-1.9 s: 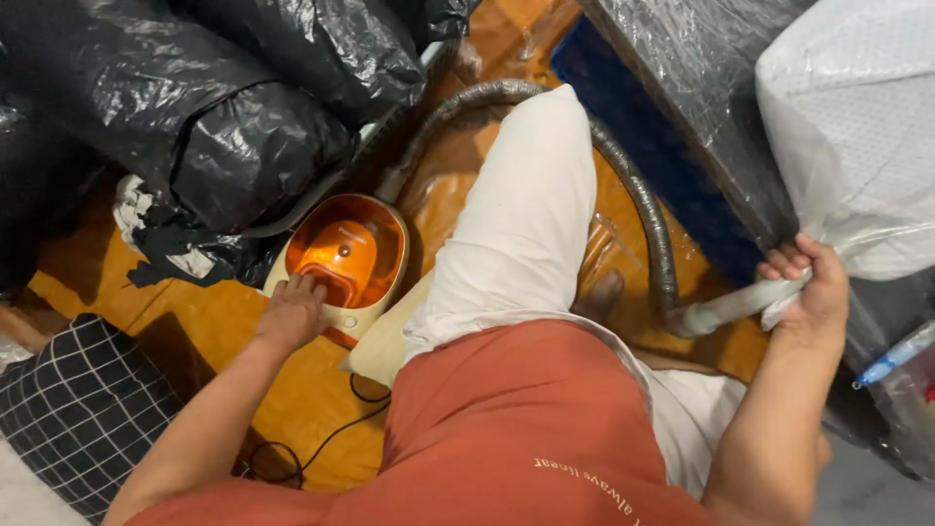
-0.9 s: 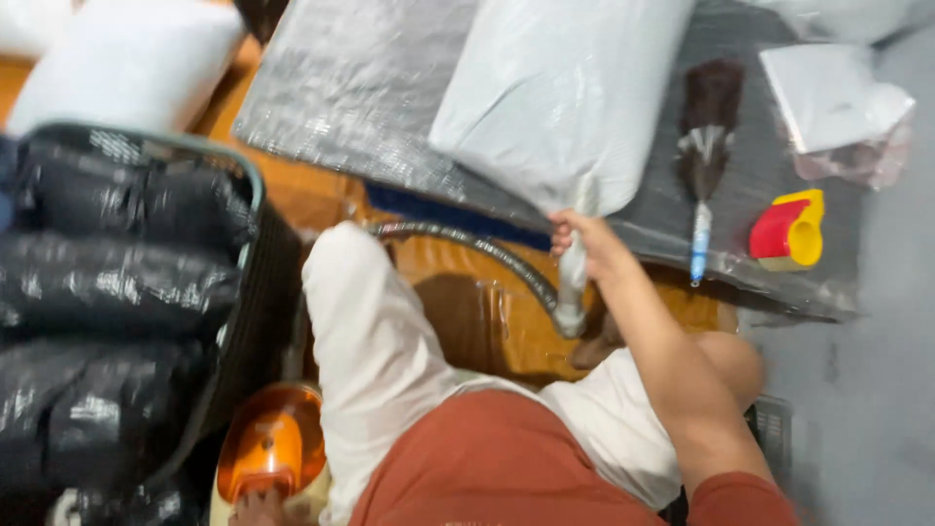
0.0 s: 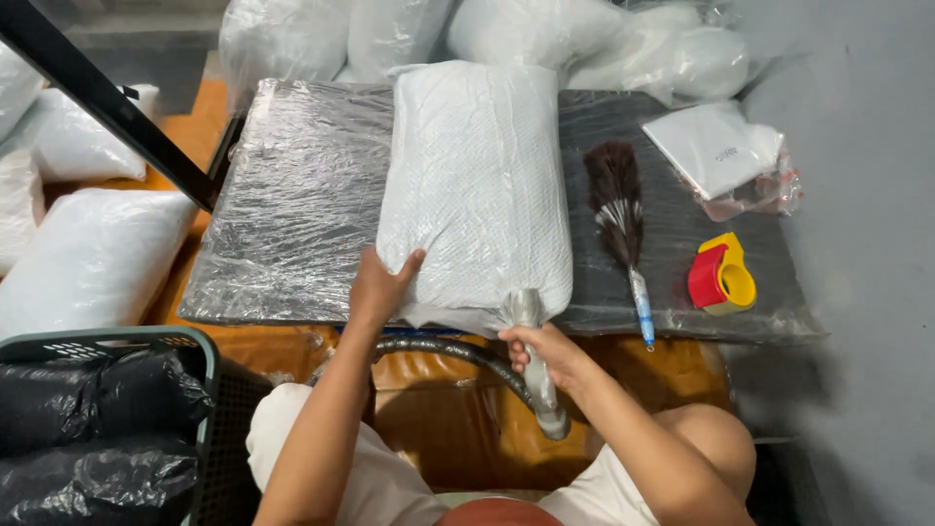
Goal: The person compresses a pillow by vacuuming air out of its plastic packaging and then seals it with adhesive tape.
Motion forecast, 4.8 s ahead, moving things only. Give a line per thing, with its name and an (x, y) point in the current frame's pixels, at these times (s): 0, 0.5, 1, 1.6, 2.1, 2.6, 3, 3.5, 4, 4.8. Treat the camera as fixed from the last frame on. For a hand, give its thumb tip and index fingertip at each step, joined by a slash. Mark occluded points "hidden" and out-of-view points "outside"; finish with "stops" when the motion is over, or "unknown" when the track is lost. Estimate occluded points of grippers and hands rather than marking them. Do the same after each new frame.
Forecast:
vacuum hose with grey nozzle: (544, 400) (534, 403) (533, 395) (530, 393) stops
left hand: (431, 254)/(390, 258) (474, 246)/(428, 197) (478, 249)/(432, 201) (476, 250)/(433, 205) (476, 252)/(433, 209) stops
right hand: (502, 334)/(523, 342) (495, 346)/(508, 351) (495, 347)/(506, 351) (492, 349)/(504, 353) stops

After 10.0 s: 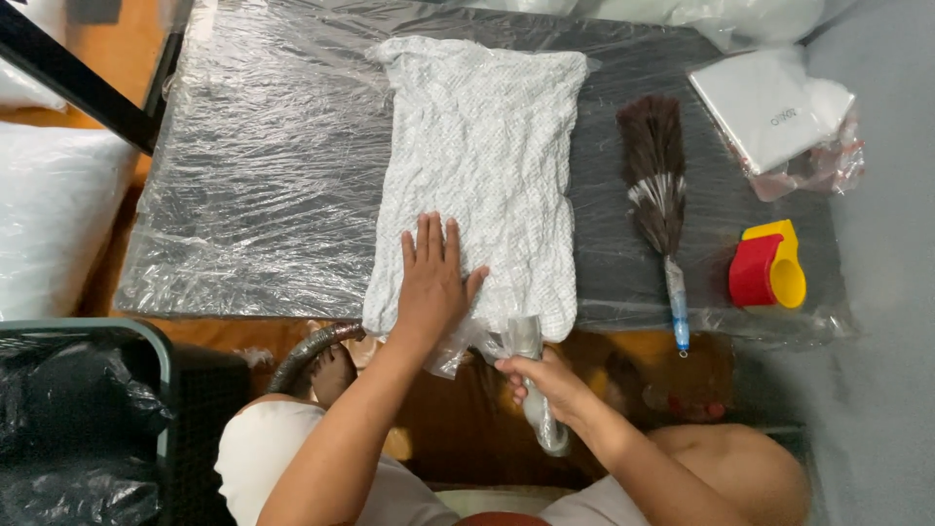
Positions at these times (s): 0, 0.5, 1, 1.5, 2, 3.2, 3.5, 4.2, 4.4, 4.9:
left hand: (488, 267)/(450, 223) (487, 267)/(450, 223) (488, 267)/(451, 224) (488, 268)/(452, 224) (488, 267)/(451, 224) (488, 271)/(449, 227) (489, 252)/(448, 221) (541, 140)/(498, 137) (547, 126)/(523, 84) (506, 85)/(471, 56)

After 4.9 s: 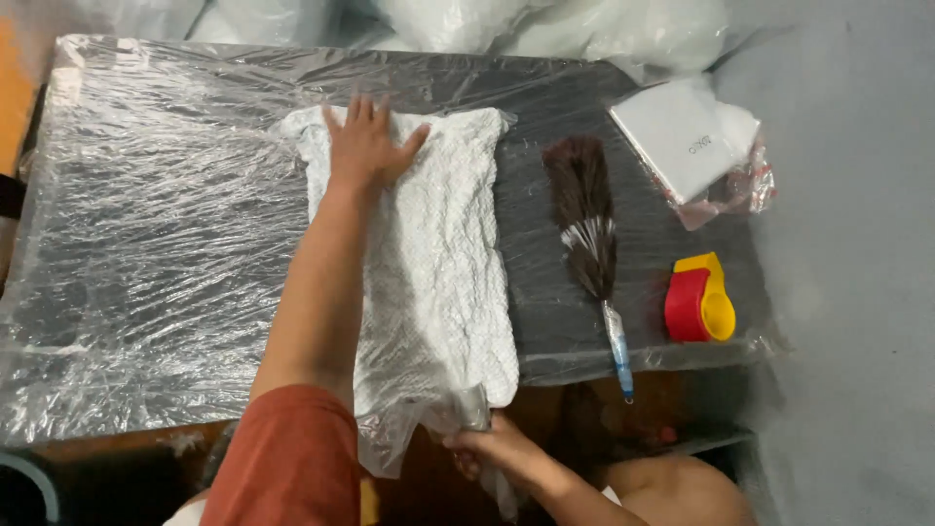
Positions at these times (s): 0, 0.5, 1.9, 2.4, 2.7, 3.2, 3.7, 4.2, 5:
white pillow in clear plastic bag: (412, 254) (411, 256) (387, 270) stops
left hand: (426, 130)/(384, 97) (394, 122)/(362, 110) (462, 293)/(417, 230) (461, 295)/(419, 232) (460, 294)/(419, 232) (460, 294)/(418, 233) stops

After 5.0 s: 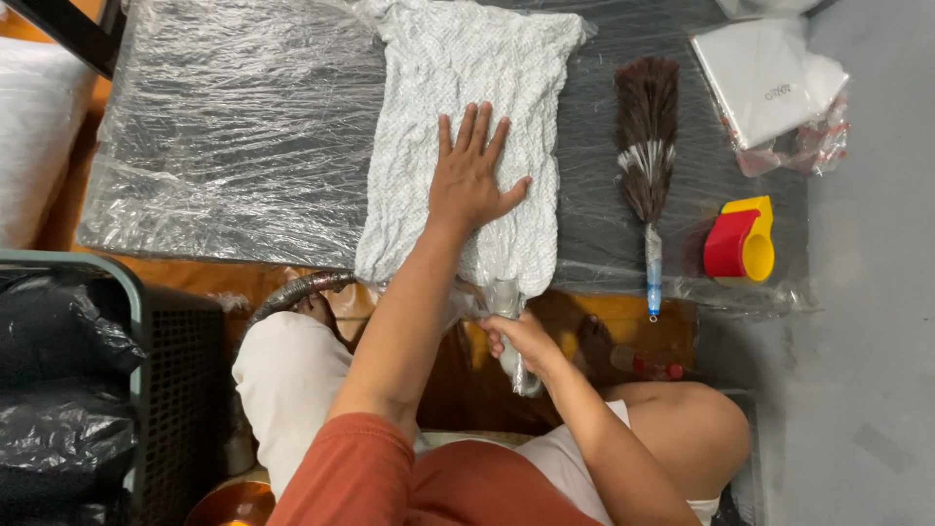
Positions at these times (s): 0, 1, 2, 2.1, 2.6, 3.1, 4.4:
vacuum hose with grey nozzle: (516, 367) (518, 366) (520, 375) (522, 377) (525, 378) (529, 379) (504, 382)
left hand: (530, 180)/(505, 122) (499, 161)/(494, 122) (469, 243)/(405, 193) (484, 269)/(437, 208) (441, 254)/(365, 218) (430, 294)/(356, 264) (422, 301)/(390, 292)
right hand: (482, 322)/(493, 327) (485, 322)/(489, 325) (484, 321)/(496, 322) (485, 319)/(497, 322) (487, 318)/(501, 321) (494, 314)/(508, 317) (473, 295)/(480, 305)

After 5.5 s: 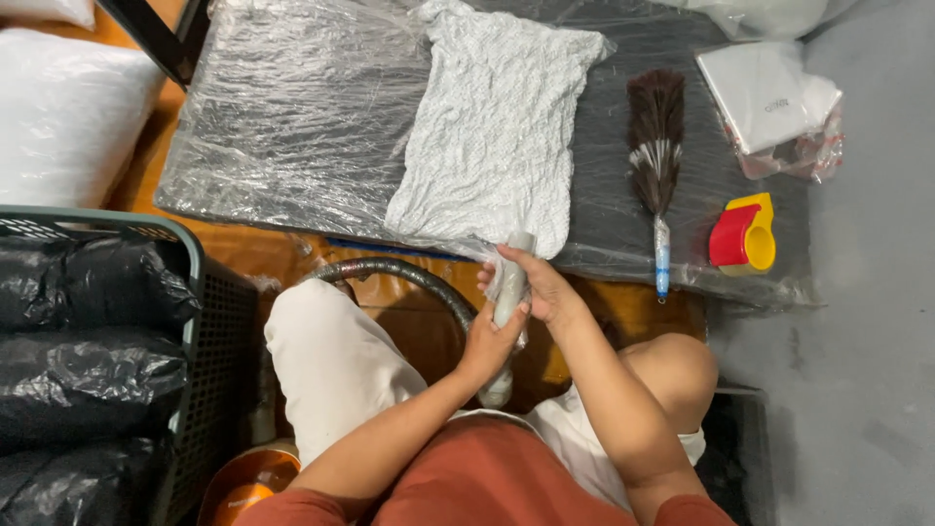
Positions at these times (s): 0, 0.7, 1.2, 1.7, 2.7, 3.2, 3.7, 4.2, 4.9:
white pillow in clear plastic bag: (494, 131) (492, 131) (493, 123) (492, 138) (499, 134) (499, 129) (500, 130) (495, 130) (551, 97)
vacuum hose with grey nozzle: (495, 358) (497, 365) (497, 373) (486, 381) (475, 358) (547, 316) (572, 341) stops
left hand: (533, 308)/(519, 316) (473, 304)/(500, 292) (482, 324)/(487, 298) (514, 366)/(510, 354) (452, 313)/(454, 329) (538, 279)/(524, 288) (488, 274)/(502, 276) (437, 224)/(428, 240) (630, 216)/(647, 165)
right hand: (502, 245)/(496, 261) (500, 232)/(498, 249) (502, 232)/(505, 246) (513, 218)/(525, 242) (538, 247)/(550, 251) (542, 251)/(549, 261) (545, 252)/(550, 265) (548, 251)/(550, 262) (513, 256)/(513, 257)

